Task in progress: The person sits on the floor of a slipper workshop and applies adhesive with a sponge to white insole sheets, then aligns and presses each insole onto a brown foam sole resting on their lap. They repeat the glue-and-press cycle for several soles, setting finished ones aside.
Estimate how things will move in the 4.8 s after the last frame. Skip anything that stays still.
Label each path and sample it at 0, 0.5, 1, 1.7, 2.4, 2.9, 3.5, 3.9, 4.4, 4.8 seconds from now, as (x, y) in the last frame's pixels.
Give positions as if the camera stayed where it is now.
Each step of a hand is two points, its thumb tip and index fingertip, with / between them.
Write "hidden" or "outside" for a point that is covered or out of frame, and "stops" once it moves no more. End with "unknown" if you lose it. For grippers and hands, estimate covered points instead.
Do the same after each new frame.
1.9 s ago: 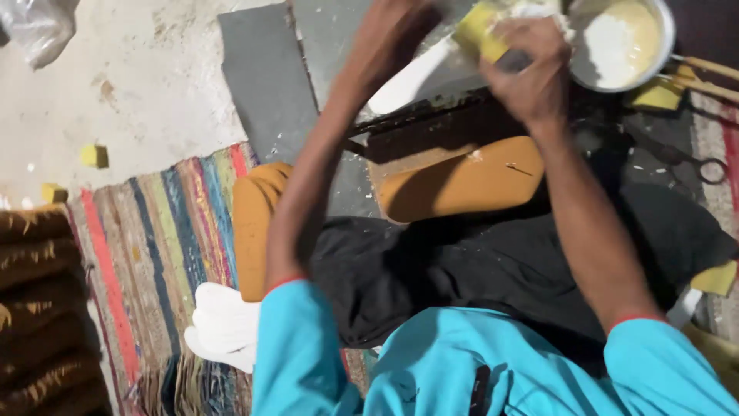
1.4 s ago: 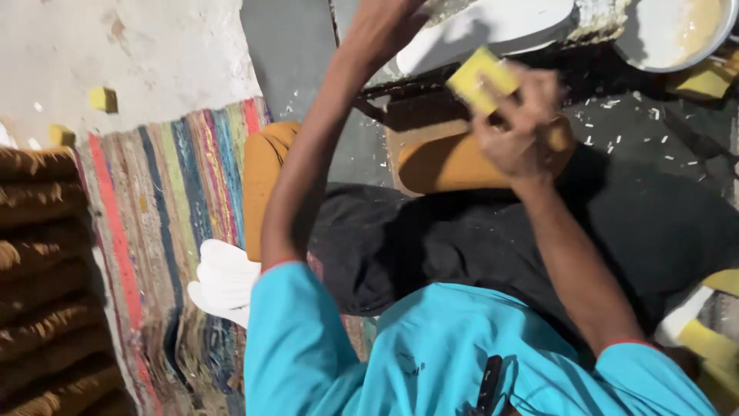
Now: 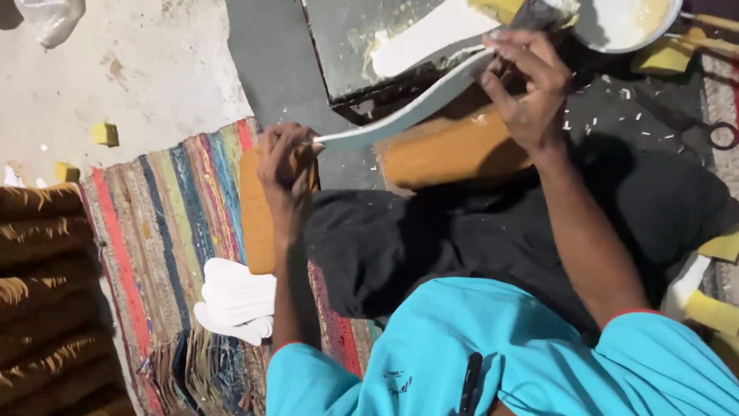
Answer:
white insole sheet: (410, 111) (479, 136) (464, 148) (464, 147) (460, 144) (463, 142) (463, 142) (463, 142) hidden hidden
brown foam sole: (257, 214) (257, 214) (257, 214) (257, 214) (257, 214) (255, 187) (252, 200) (409, 201) (489, 127) (482, 129)
left hand: (318, 145)/(309, 136) (397, 165)/(381, 144) (397, 161)/(379, 141) (403, 157)/(386, 141) (396, 163)/(394, 131) (236, 179)/(231, 181) (253, 187)/(244, 190) (368, 201)/(390, 188) (409, 156)/(407, 144) (394, 162)/(389, 148)
right hand: (484, 72)/(494, 39) (537, 123)/(559, 110) (520, 128)/(544, 112) (518, 173)/(477, 139) (503, 172)/(476, 137) (633, 165)/(623, 157) (468, 182)/(481, 180) (421, 192)/(442, 133) (546, 111)/(556, 95) (527, 116)/(538, 105)

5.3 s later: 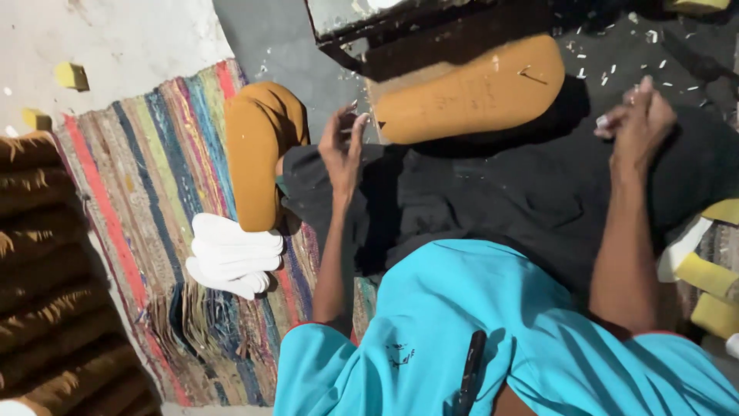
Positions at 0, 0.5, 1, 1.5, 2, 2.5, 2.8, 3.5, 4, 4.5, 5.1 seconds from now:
yellow glue sponge: hidden outside outside outside outside (418, 29) outside outside outside outside outside
white insole sheet: outside outside outside outside outside outside outside outside outside outside (377, 40)
left hand: (363, 120)/(352, 104) (376, 31)/(380, 14) (375, 31)/(381, 19) (391, 27)/(398, 10) (379, 20)/(376, 25) outside (387, 15)/outside (379, 14)/(373, 12) (383, 27)/(374, 8) (360, 12)/(360, 5) (306, 105)/(300, 92)
right hand: (645, 81)/(626, 100) outside outside outside outside (448, 75)/(441, 58) (449, 8)/outside outside (618, 1)/outside outside outside

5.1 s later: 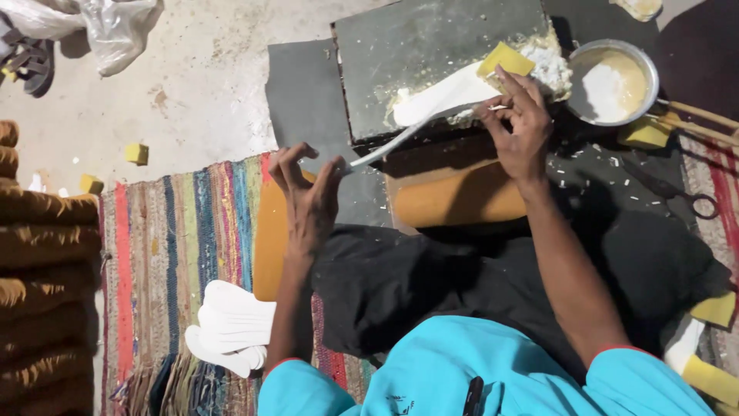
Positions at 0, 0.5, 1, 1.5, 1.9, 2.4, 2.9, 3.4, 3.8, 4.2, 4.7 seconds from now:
white insole sheet: (410, 132) (447, 198) (481, 186) (470, 196) (469, 196) (471, 194) (463, 178) stops
brown foam sole: (270, 237) (270, 237) (270, 237) (270, 237) (270, 237) (270, 237) (270, 237) (262, 218) (260, 223) stops
left hand: (341, 172)/(339, 161) (365, 219)/(364, 208) (409, 196)/(398, 175) (408, 203)/(398, 187) (412, 202)/(398, 186) (412, 198)/(398, 184) (382, 211)/(378, 183) (261, 205)/(255, 208) (260, 208)/(257, 214) (256, 206)/(255, 209) (255, 218)/(247, 212)
right hand: (478, 110)/(497, 72) (507, 188)/(520, 170) (537, 169)/(561, 152) (524, 184)/(550, 168) (519, 209)/(499, 191) (503, 226)/(482, 185) (554, 176)/(550, 170) (606, 182)/(591, 182) (609, 180)/(598, 176) (608, 186)/(603, 190) (617, 187)/(601, 193)

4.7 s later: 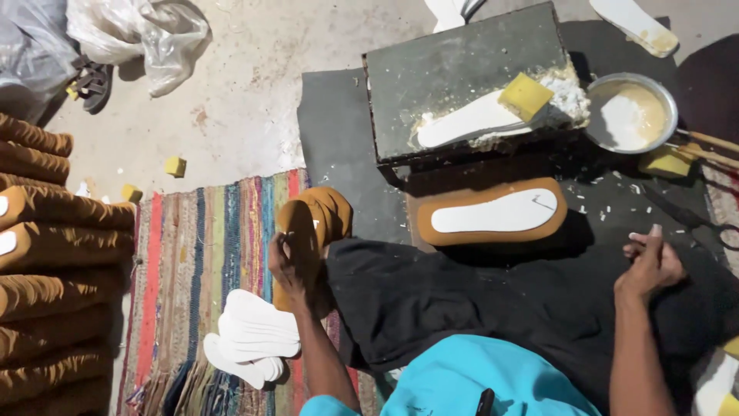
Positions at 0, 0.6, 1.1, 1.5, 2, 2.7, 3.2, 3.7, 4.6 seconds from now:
yellow glue sponge: (525, 97) (525, 97) (525, 97) (525, 97) (575, 89) (641, 78) (635, 77) (577, 75) (454, 149)
brown foam sole: (293, 248) (481, 246) (516, 214) (498, 205) stops
left hand: (288, 239)/(282, 233) (454, 263)/(449, 231) (436, 231)/(432, 217) (426, 222)/(420, 206) (415, 227)/(410, 214) (419, 147)/(426, 138) (420, 145)/(427, 134) (427, 157)/(436, 143) (517, 75)/(531, 65)
right hand: (655, 232)/(638, 237) (499, 246)/(505, 231) (569, 213)/(572, 204) (538, 203)/(544, 195) (632, 238)/(629, 241) (634, 107)/(660, 86) (616, 104)/(637, 86) (551, 109)/(557, 87) (461, 179)/(461, 170)

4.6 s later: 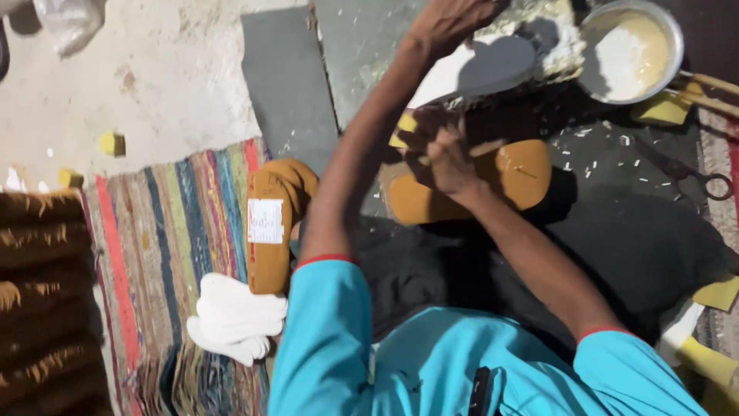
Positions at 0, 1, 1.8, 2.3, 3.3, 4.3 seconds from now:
yellow glue sponge: (406, 131) (475, 72) (479, 98) stops
white insole sheet: (471, 69) (386, 124) (455, 221) (451, 197) (457, 198) (463, 204)
left hand: (476, 19)/(491, 5) (303, 143)/(295, 130) (387, 234)/(370, 206) (379, 206)/(365, 187) (395, 201)/(382, 188) (374, 209)/(347, 190)
right hand: (420, 155)/(419, 145) (471, 95)/(481, 66) (510, 211)/(520, 200) (505, 181)/(527, 158) (492, 212)/(470, 183) (501, 225)/(495, 214)

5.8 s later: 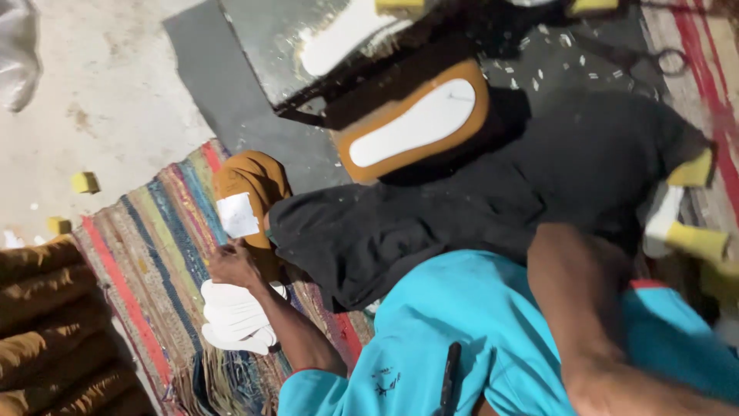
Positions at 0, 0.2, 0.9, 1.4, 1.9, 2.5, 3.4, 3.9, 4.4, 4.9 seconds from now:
yellow glue sponge: (400, 5) (400, 5) (400, 5) (400, 5) (400, 5) (400, 5) hidden hidden hidden outside
brown sole with paper label: (240, 220) (230, 230) (349, 125) (253, 125) (252, 109) stops
brown foam sole: hidden hidden (226, 251) (226, 251) (232, 225) (283, 212) (429, 118) (418, 127) stops
left hand: (239, 241)/(233, 248) (228, 245)/(214, 249) (324, 191)/(311, 176) (259, 161)/(234, 156) (226, 213)/(224, 217) (303, 223)/(309, 207) (363, 154)/(355, 144) (322, 155)/(313, 153) (334, 75)/(337, 65) (324, 77)/(327, 76)
right hand: outside outside/(710, 236) (373, 172)/(382, 140) (444, 179)/(439, 169) (464, 204)/(470, 180) (417, 206)/(415, 167) (491, 81)/(501, 73) (553, 87)/(564, 91) unknown

